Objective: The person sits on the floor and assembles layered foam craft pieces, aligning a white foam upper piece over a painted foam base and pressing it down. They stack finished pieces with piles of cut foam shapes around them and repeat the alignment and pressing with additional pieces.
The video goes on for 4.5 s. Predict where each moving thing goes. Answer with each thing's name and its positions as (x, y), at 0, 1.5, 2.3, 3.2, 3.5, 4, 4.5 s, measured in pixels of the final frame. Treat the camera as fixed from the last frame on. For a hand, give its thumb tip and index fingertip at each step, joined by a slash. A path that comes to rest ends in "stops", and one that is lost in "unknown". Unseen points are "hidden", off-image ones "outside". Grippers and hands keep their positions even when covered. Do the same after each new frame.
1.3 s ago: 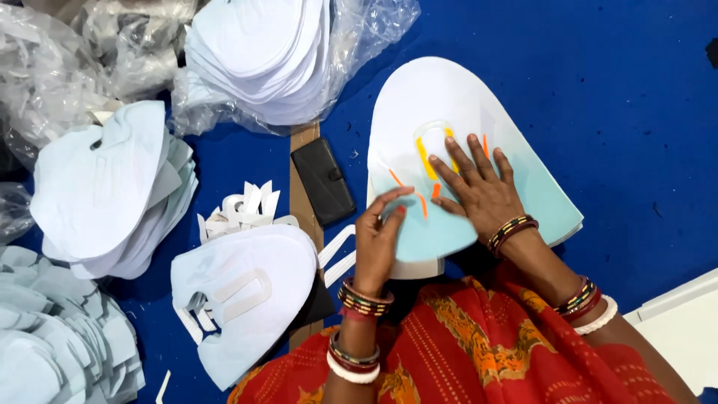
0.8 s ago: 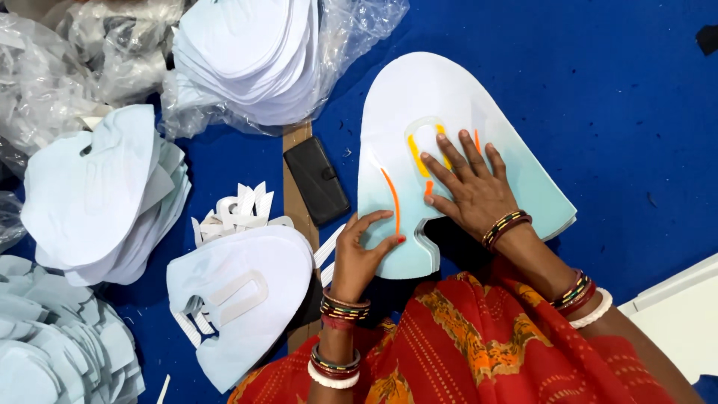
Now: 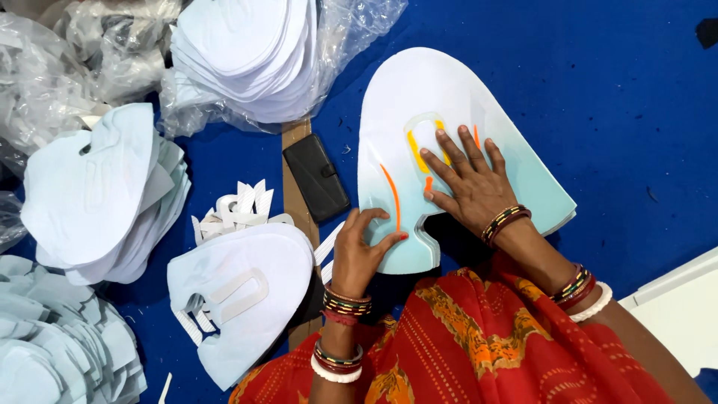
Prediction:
white and teal printed upper: (445, 155) (417, 150) (425, 146) (439, 156) (448, 158) (438, 159) (443, 145)
left hand: (406, 238)/(386, 216) (450, 229)/(398, 180) (411, 197)/(391, 166) (415, 171)/(397, 135) (414, 168)/(381, 137) (439, 137)/(412, 98) (434, 136)/(411, 99)
right hand: (427, 196)/(425, 152) (397, 65)/(393, 52) (384, 198)/(376, 148) (364, 172)/(362, 133) (374, 110)/(378, 72) (453, 77)/(461, 73) (424, 103)/(429, 56)

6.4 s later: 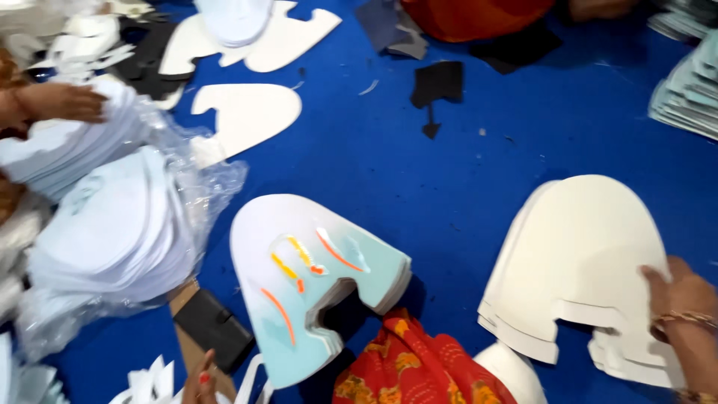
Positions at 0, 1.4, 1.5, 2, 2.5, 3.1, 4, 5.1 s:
cream foam backing sheet: (595, 258) (191, 346) stops
white and teal printed upper: outside outside outside outside outside outside outside (281, 246)
left hand: (208, 387)/(209, 372) outside outside outside outside outside unknown
right hand: (644, 269)/(668, 265) outside outside outside outside outside outside (340, 196)/(342, 194)

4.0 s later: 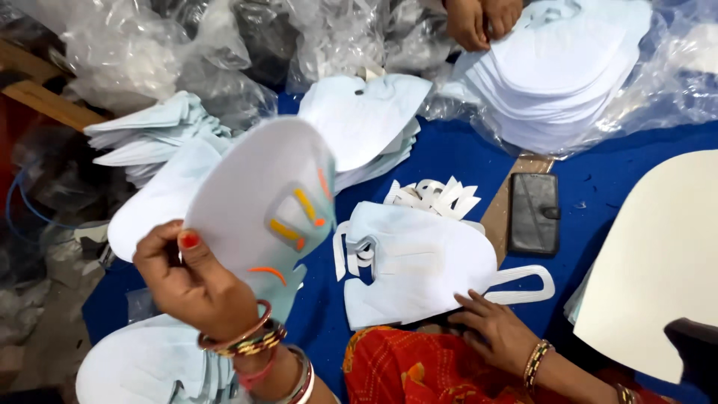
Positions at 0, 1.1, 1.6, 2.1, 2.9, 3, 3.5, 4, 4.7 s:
white and teal printed upper: (264, 213) outside outside outside outside outside (711, 276) (708, 275) (701, 279)
left hand: (192, 227)/(192, 228) (577, 244)/(592, 230) (627, 332)/(586, 238) (633, 331)/(592, 236) (640, 315)/(629, 283) (633, 307)/(629, 296) (605, 279)/(600, 255) (612, 281)/(600, 257) (605, 283)/(594, 257)
right hand: (467, 338)/(450, 319) outside unknown

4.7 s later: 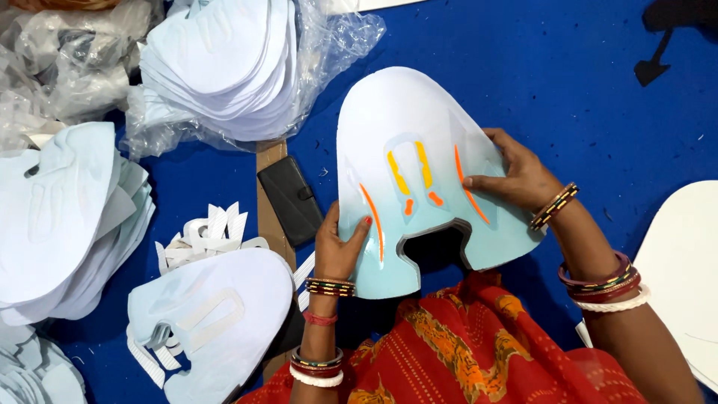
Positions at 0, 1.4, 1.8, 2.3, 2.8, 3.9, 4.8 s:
left hand: (369, 220)/(355, 199) (376, 225)/(368, 206) (380, 235)/(369, 214) (375, 263)/(372, 249) (383, 267)/(370, 251) (398, 187)/(370, 154) (404, 192)/(373, 157)
right hand: (460, 185)/(474, 135) (496, 238)/(491, 215) (448, 197)/(454, 154) (439, 199)/(439, 156) (437, 200)/(439, 155) (418, 183)/(422, 136) (408, 81)/(422, 95)

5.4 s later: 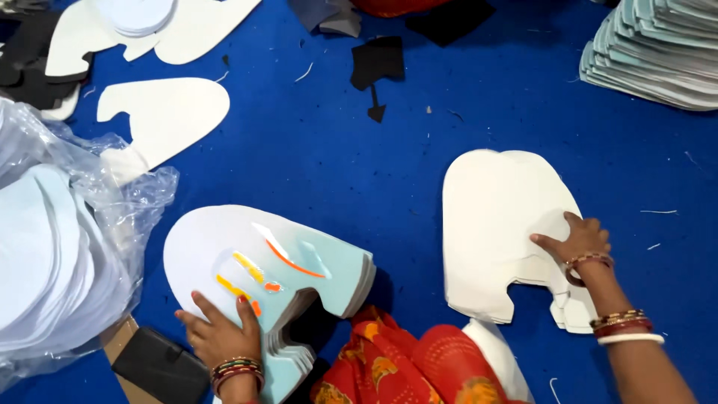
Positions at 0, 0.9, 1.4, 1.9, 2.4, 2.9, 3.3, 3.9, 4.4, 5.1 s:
cream foam backing sheet: (518, 224) (132, 358) (234, 316) (248, 288) stops
white and teal printed upper: outside outside outside outside outside outside outside outside outside (185, 338)
left hand: (245, 301)/(194, 295) (182, 402)/(159, 368) (236, 373)/(171, 373) outside outside outside outside unknown
right hand: (532, 236)/(571, 215) (282, 283)/(282, 216) (298, 262)/(301, 233) outside outside outside outside outside (234, 385)/(207, 366) (323, 273)/(309, 233)

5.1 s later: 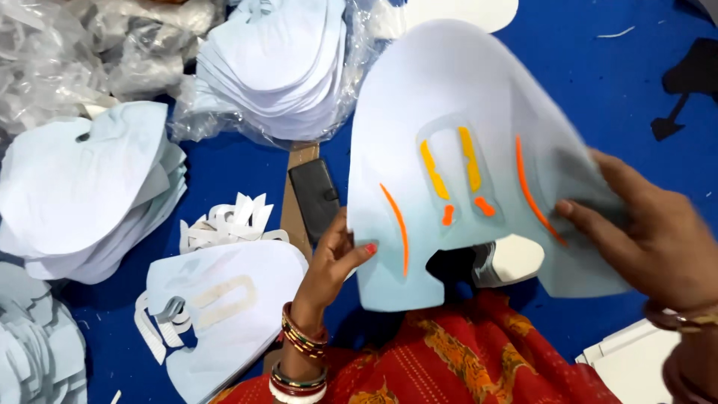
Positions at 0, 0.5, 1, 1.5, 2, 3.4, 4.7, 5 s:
white and teal printed upper: (460, 174) (456, 178) (458, 177) (461, 179) (466, 181) (481, 175) (451, 187) (457, 187)
left hand: (374, 249)/(373, 209) (386, 230)/(364, 195) (392, 230)/(367, 195) (391, 230)/(366, 196) (389, 231)/(351, 197) (475, 262)/(493, 225) (376, 243)/(371, 212) (402, 273)/(394, 250)
right hand: (564, 215)/(571, 169) (516, 204)/(522, 168) (511, 203)/(517, 170) (508, 202)/(515, 171) (503, 203)/(514, 169) (475, 245)/(498, 197) (433, 221)/(434, 180) (435, 221)/(436, 180)

